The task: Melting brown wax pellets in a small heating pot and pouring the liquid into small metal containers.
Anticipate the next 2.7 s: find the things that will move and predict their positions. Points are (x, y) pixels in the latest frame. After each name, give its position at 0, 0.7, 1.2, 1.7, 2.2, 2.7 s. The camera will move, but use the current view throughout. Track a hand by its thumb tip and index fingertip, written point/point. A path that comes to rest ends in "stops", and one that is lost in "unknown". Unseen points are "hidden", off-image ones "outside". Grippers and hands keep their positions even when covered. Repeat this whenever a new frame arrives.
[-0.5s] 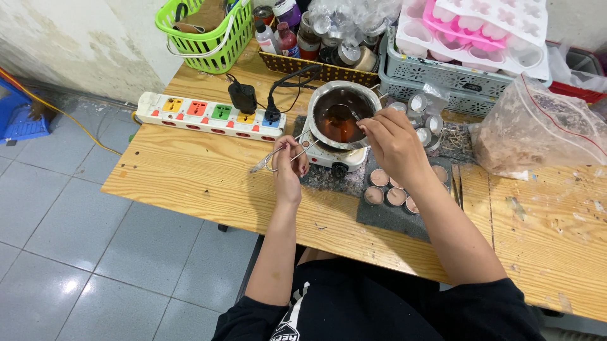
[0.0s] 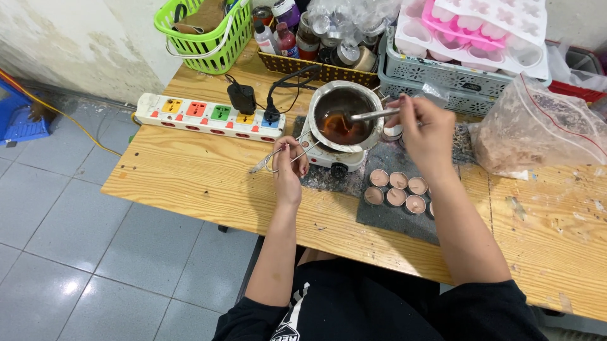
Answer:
metal spoon: (371, 115) (373, 105) (357, 116) (374, 121) (368, 115) (368, 131)
right hand: (401, 99)/(392, 103) (393, 115)/(388, 107) (384, 114)/(377, 110) (394, 111)/(388, 110) (408, 100)/(397, 104) (388, 119)/(381, 123)

